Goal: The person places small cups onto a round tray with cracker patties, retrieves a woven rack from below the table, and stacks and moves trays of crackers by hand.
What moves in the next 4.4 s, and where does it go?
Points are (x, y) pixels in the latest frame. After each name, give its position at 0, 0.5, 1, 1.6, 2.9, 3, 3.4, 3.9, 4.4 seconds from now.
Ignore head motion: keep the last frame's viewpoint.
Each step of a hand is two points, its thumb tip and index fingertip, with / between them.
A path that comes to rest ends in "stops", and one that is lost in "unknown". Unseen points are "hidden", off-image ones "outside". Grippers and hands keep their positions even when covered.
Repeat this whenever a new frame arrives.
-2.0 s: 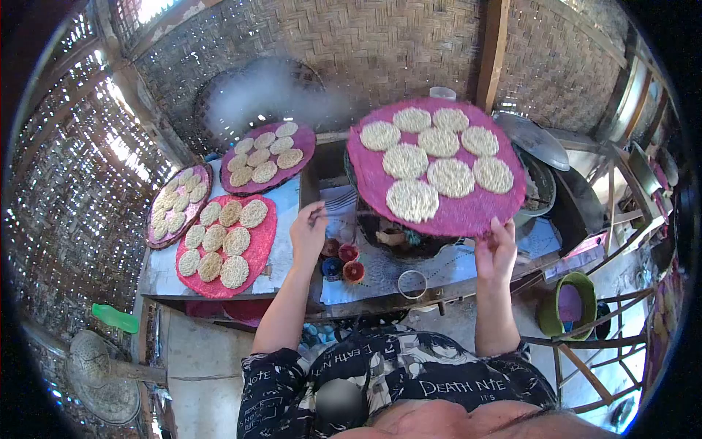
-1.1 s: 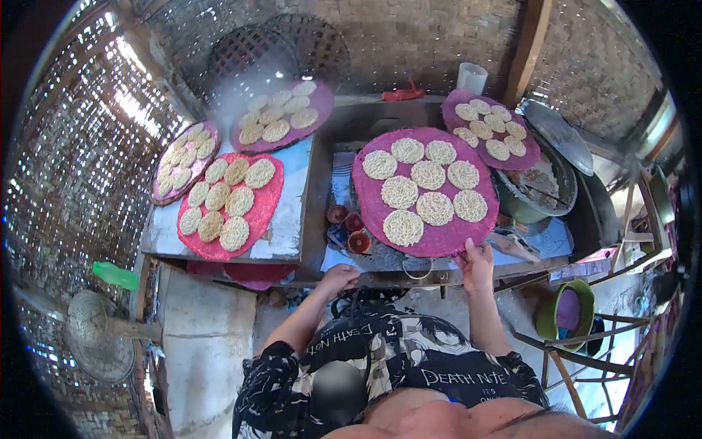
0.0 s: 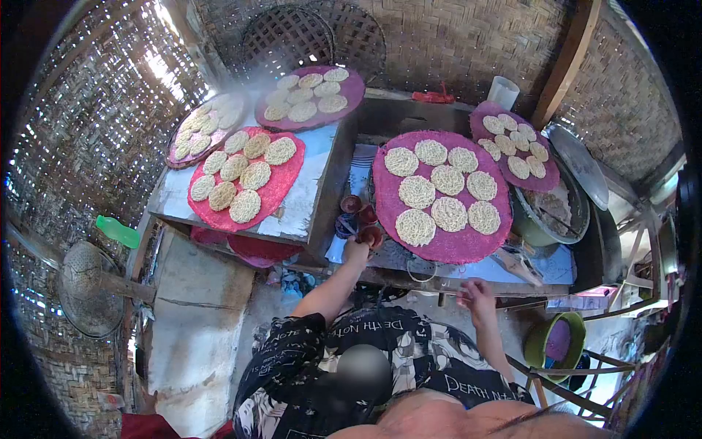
small yellow cup: hidden hidden (453, 295) (393, 197) stops
small orange cup: (370, 237) hidden hidden (480, 229) (476, 241) stops
small rose-pink cup: hidden hidden hidden (483, 228) (489, 154) (488, 158) stops
small coral-red cup: (370, 235) hidden hidden (488, 227) hidden hidden (405, 127) (404, 132) (402, 136)
left hand: (372, 238)/(363, 238) (374, 253)/(373, 248) (371, 265)/(362, 243) (412, 207)/(396, 184) (350, 219)/(338, 189) (346, 221)/(333, 192) (346, 223)/(331, 191) (344, 224)/(331, 193) (340, 240)/(335, 206)
right hand: (469, 283)/(468, 281) (372, 263)/(374, 243) (462, 306)/(466, 286) (472, 251)/(481, 218) (484, 166)/(494, 149) (482, 154)/(493, 136) (396, 141)/(410, 124) (379, 130)/(394, 105) (349, 110)/(351, 121)

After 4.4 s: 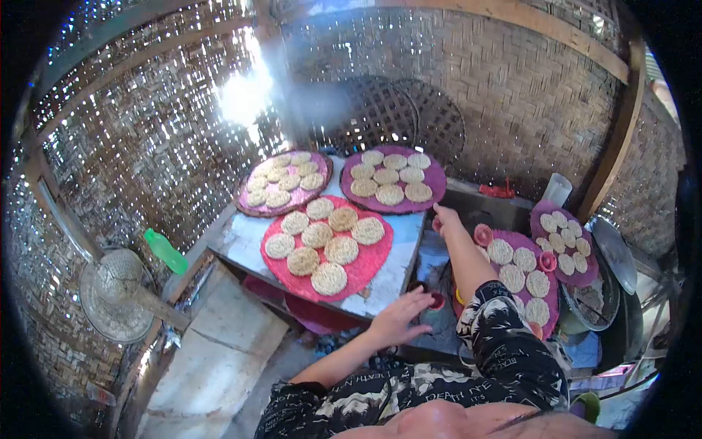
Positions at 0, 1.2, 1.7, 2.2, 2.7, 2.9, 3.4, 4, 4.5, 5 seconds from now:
purple woven tray of crackers: (393, 179) (498, 179) (544, 253) (561, 260) (554, 261) (549, 264) (523, 281) (511, 289) stops
small green cup: hidden (431, 317) (431, 317) (431, 317) (431, 317) (431, 317) (431, 317) (431, 317) (431, 317) (451, 319)
small bright pink cup: (435, 301) (435, 301) (435, 301) (435, 301) (435, 301) (435, 301) (435, 301) (435, 301) (435, 301) (458, 306)
left hand: (428, 328)/(432, 299) (423, 326)/(429, 305) (474, 246)/(478, 242) (461, 286)/(463, 266) (465, 287)/(465, 267) (473, 252)/(476, 255) (459, 262)/(464, 265) (453, 278)/(452, 278) (419, 297)/(418, 277) (408, 300)/(407, 279)
right hand: (433, 201)/(434, 212) (557, 216)/(553, 207) (588, 305)/(589, 295) (599, 319)/(603, 307) (595, 319)/(600, 306) (591, 320)/(596, 306) (562, 328)/(571, 318) (545, 333)/(552, 324) (471, 346)/(475, 333) (427, 298)/(431, 291)

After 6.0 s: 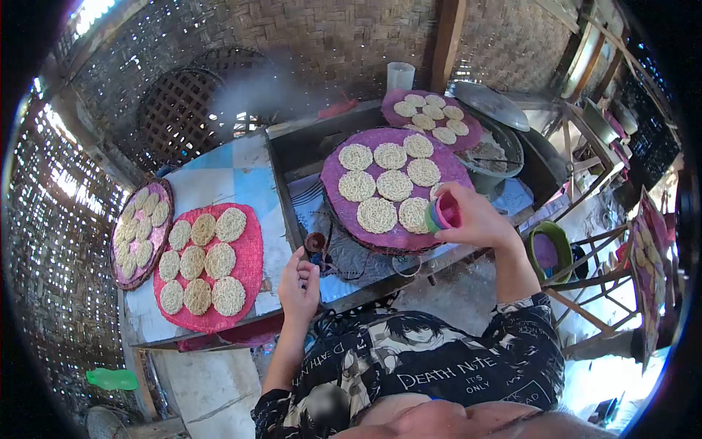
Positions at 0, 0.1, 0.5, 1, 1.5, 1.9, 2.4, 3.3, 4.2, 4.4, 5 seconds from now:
small green cup: (431, 218) (422, 217) (337, 203) (334, 206) (342, 204) stops
small blue cup: (437, 215) (428, 212) (341, 195) (338, 198) (441, 203) (443, 219) stops
small bright pink cup: (446, 211) (437, 207) (344, 192) (340, 195) (448, 200) (450, 214) (441, 140) (446, 149) stops
right hand: (441, 237)/(441, 200) (435, 230)/(433, 195) (348, 214)/(341, 185) (340, 217)/(339, 185) (449, 223)/(443, 189) (450, 239)/(443, 201) (435, 159)/(438, 140) (432, 127)/(436, 129) (412, 128)/(415, 123) (395, 127)/(393, 121) (374, 133)/(375, 126)

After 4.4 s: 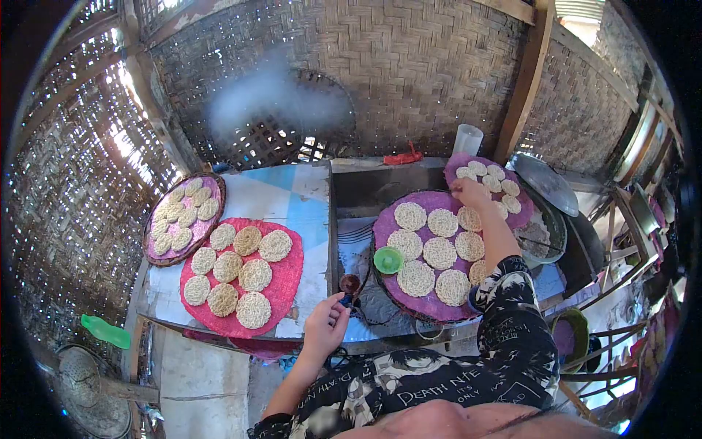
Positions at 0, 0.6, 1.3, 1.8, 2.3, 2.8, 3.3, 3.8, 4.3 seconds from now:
right hand: (454, 195)/(454, 188) (433, 195)/(436, 189) (436, 187)/(438, 185) (431, 190)/(430, 175) (394, 278)/(373, 248) (481, 219)/(489, 191) (489, 232)/(500, 209) (487, 235)/(502, 206) (477, 316)/(481, 276)

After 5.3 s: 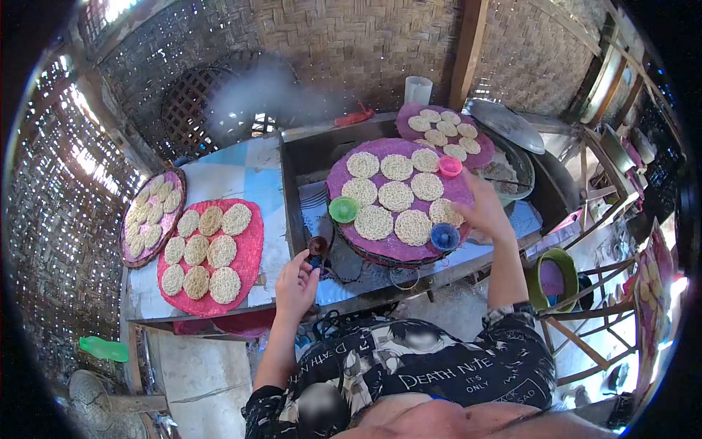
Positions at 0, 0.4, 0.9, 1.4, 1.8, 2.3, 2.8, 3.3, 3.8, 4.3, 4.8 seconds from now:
purple round tray of crackers: (445, 135) (445, 135) (445, 135) (445, 135) (445, 135) (445, 135) (445, 135) (447, 136) (449, 134) (462, 130) (497, 115)
left hand: (316, 272)/(306, 253) (316, 272)/(306, 253) (316, 272)/(305, 252) (315, 272)/(303, 252) (314, 274)/(305, 255) (134, 295)/(125, 283) (267, 287)/(264, 278) (285, 266)/(282, 264) (293, 263)/(287, 259) stops
right hand: (456, 207)/(466, 171) (446, 174)/(461, 149) (453, 160)/(470, 143) (444, 171)/(458, 145) (450, 167)/(461, 141) (517, 201)/(526, 179) (517, 186)/(515, 184) (475, 165)/(475, 162) (474, 160)/(475, 155) (487, 155)/(491, 149) (524, 143)/(528, 138)

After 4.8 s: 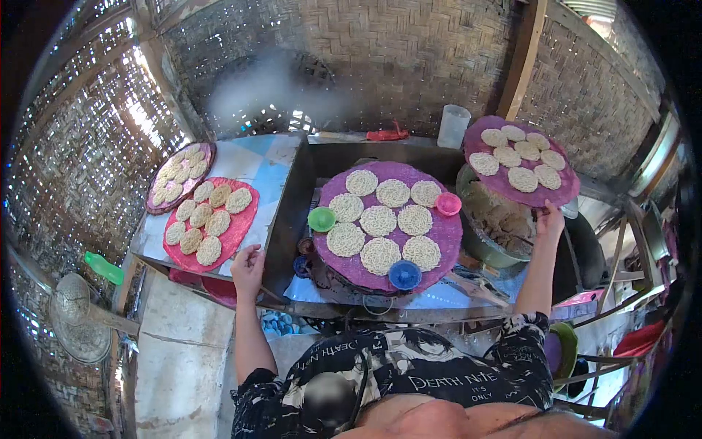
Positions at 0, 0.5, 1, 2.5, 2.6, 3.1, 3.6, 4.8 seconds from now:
purple round tray of crackers: (520, 161) (436, 190) (432, 183) (535, 215) (527, 212) (508, 200) (453, 199) (381, 228)
small bright pink cup: (448, 204) hidden hidden (411, 174) (409, 171) (406, 175) hidden hidden
left hand: (261, 253)/(259, 247) (263, 255)/(258, 248) (347, 220)/(343, 202) (418, 171)/(411, 137) (413, 175)/(411, 149) (395, 296)/(415, 252) (346, 210)/(352, 196) (314, 251)/(315, 242)
right hand: (545, 200)/(552, 195) (505, 239)/(507, 227) (518, 236)/(516, 218) (579, 295)/(581, 278) (578, 291)/(578, 275) (573, 277)/(571, 261) (532, 264)/(533, 244) (450, 270)/(452, 250)

